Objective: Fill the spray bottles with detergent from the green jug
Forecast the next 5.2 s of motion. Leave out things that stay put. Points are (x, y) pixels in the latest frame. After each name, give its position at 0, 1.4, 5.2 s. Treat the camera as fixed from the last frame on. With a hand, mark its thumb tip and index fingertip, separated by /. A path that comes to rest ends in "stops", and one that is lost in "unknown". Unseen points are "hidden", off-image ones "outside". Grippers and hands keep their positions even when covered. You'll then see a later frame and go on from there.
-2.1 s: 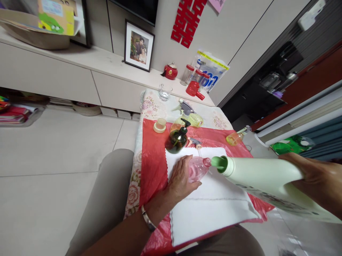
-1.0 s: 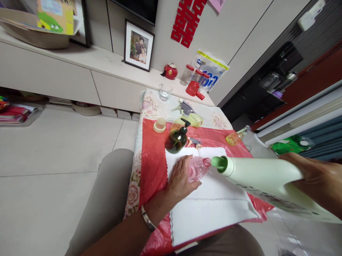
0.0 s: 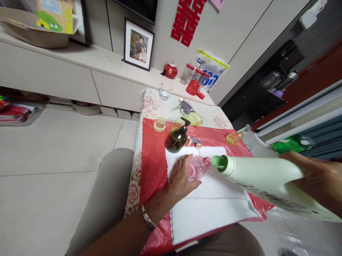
pale green detergent jug: (270, 181) (270, 182) (253, 164)
grey and pink spray head: (194, 142) (194, 142) (330, 155)
right hand: (291, 175)/(282, 165) (292, 176)/(281, 164) (274, 153)/(271, 148)

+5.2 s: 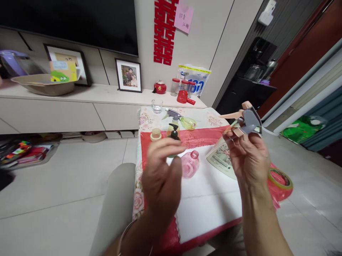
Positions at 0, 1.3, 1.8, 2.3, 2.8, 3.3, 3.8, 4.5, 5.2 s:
grey and pink spray head: (248, 121) (196, 146) (196, 146) (197, 146) (198, 146) (198, 146) (199, 148) stops
right hand: (240, 134)/(240, 130) (195, 157)/(195, 150) (194, 158)/(194, 150) (193, 158)/(194, 152) (194, 158)/(195, 151) (195, 156)/(195, 155) (195, 156)/(193, 152) stops

